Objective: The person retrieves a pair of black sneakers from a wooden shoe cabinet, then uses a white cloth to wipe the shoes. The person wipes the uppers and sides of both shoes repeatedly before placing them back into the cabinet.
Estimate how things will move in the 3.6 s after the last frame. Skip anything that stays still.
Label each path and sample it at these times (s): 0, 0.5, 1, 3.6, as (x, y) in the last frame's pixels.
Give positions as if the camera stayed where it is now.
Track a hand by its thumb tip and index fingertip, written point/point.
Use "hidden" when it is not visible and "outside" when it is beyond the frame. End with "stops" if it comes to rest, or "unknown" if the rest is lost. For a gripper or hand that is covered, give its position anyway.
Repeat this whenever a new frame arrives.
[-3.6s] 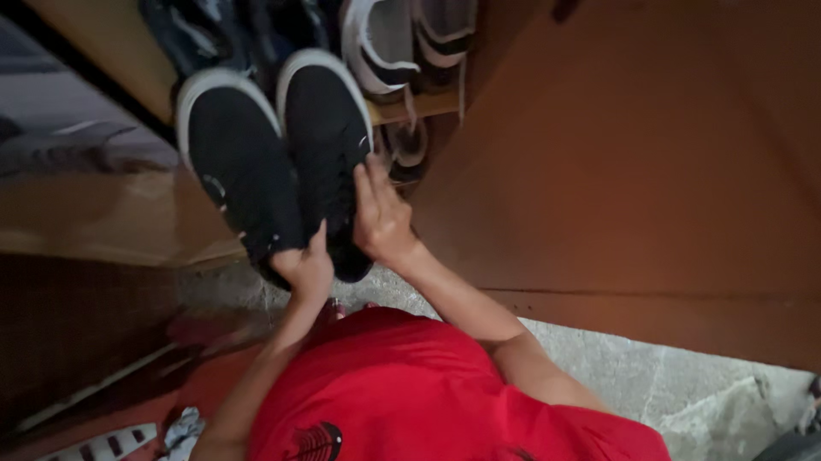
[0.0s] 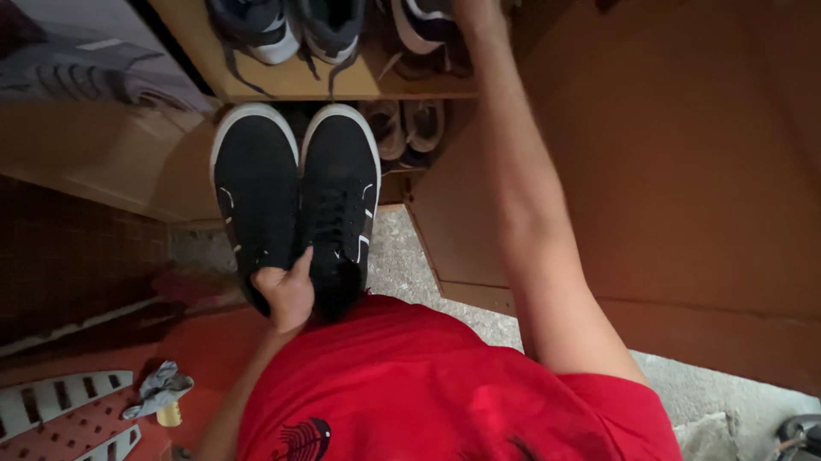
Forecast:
pair of black sneakers with white soles: (298, 205) (305, 203) (314, 186) (315, 191)
left hand: (307, 248)/(300, 248) (312, 246)/(305, 252) (326, 226)/(321, 239) (322, 227)/(315, 236)

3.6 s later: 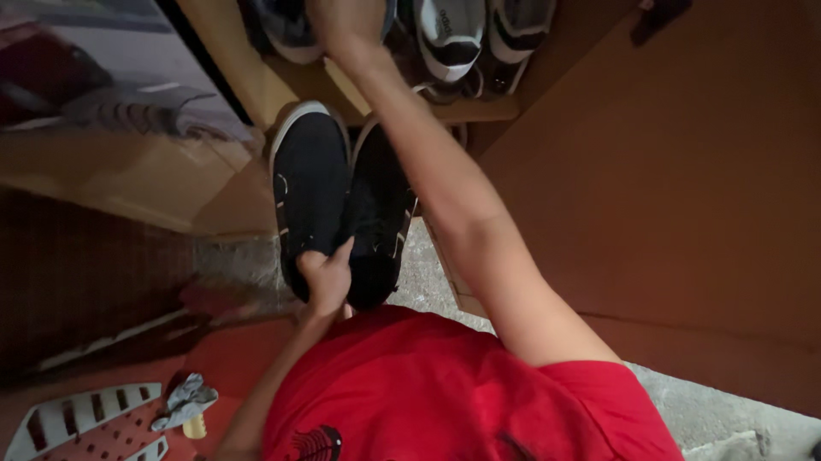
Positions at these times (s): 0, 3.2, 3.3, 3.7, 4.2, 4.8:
pair of black sneakers with white soles: (344, 202) (337, 213) (339, 207) (338, 200) (320, 253) (324, 263)
left hand: (350, 237)/(342, 246) (345, 247)/(333, 236) (347, 244)/(335, 234) (343, 240)/(336, 235) (325, 281)/(319, 309) (332, 290)/(322, 320)

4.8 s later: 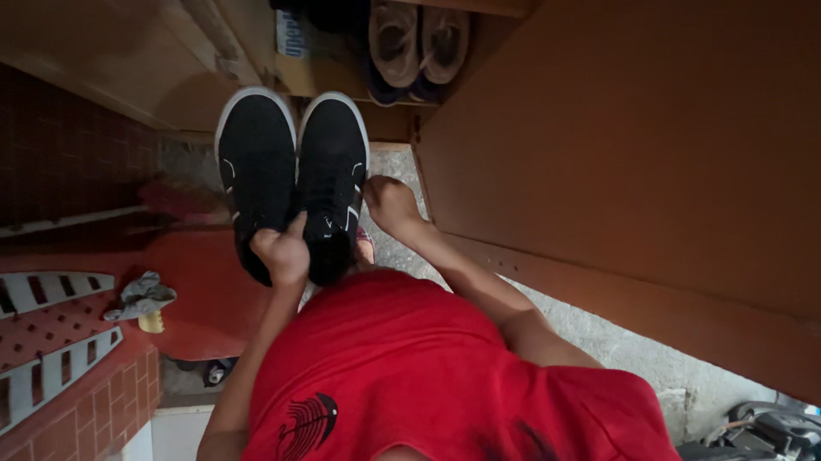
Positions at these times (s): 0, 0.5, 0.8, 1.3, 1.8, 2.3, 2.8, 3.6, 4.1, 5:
pair of black sneakers with white soles: (294, 183) (284, 185) (290, 187) (295, 181) (301, 180) (284, 200) (291, 222) (277, 205) (292, 210) (290, 151)
off-white lace-up sneaker: (394, 44) (394, 44) (394, 44) (382, 45) (370, 46) (324, 35) (313, 40) (358, 47) (375, 38) (392, 46)
left hand: (301, 213)/(289, 245) (294, 214)/(281, 240) (295, 217)/(279, 244) (298, 213)/(295, 221) (302, 214)/(301, 218) (295, 229)/(285, 259) (298, 253)/(284, 278) (277, 242)/(260, 245) (295, 246)/(285, 257) (294, 189)/(288, 204)
right hand: (367, 189)/(369, 192) (370, 187)/(364, 183) (403, 95)/(404, 91) (395, 11)/(392, 21) (402, 24)/(399, 47) (346, 56)/(333, 49) (329, 42)/(311, 28) (389, 53)/(366, 43) outside (436, 7)/(429, 7)

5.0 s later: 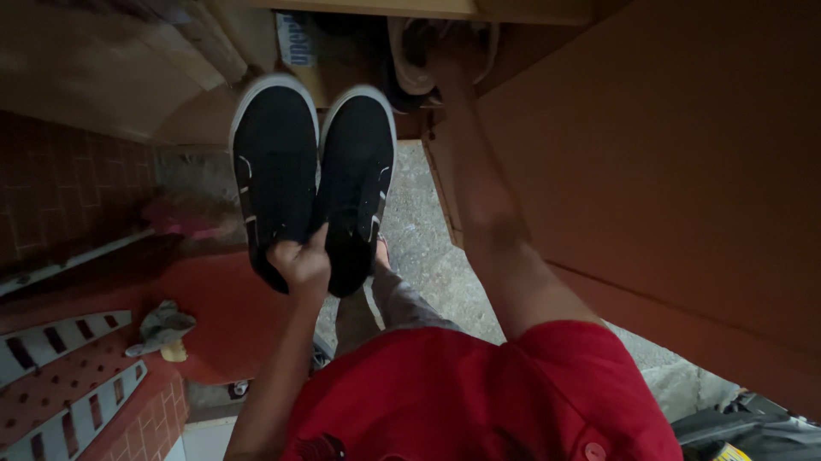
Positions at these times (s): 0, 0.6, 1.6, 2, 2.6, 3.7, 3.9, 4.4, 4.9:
pair of black sneakers with white soles: (314, 182) (307, 190) (321, 204) (321, 204) (320, 219) (326, 193) (332, 188) (328, 184) (342, 177)
off-white lace-up sneaker: (410, 54) (414, 55) (426, 41) stops
left hand: (321, 223)/(316, 237) (315, 227)/(306, 263) (321, 242)/(322, 252) (326, 230)/(315, 232) (320, 241)/(296, 232) (326, 223)/(307, 254) (334, 218)/(320, 248) (334, 214)/(323, 250) (349, 219)/(345, 228)
right hand: (459, 13)/(451, 12) (451, 25)/(452, 28) (455, 33)/(458, 37) (431, 77)/(418, 74) (431, 61)/(421, 56) (396, 193)/(382, 183) (379, 222)/(395, 167) (373, 243)/(401, 160) (389, 245)/(421, 161)

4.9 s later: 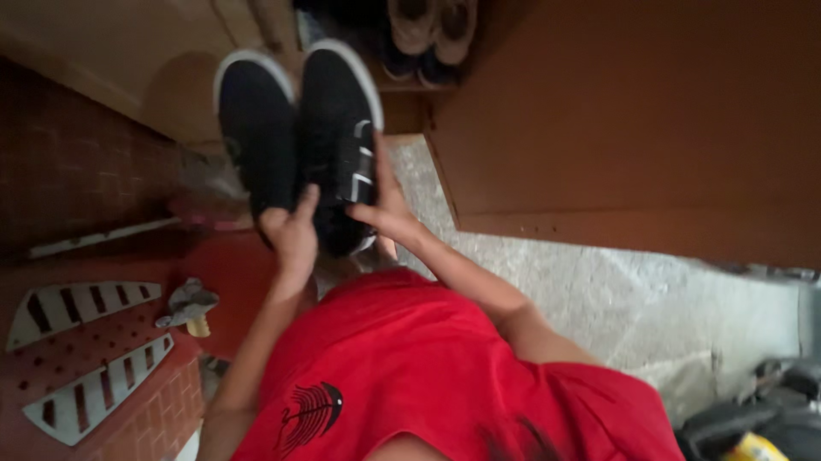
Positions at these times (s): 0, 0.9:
pair of black sneakers with white soles: (301, 145) (310, 109)
left hand: (312, 187)/(310, 196) (319, 168)/(304, 154)
right hand: (350, 209)/(376, 128) (368, 200)/(420, 99)

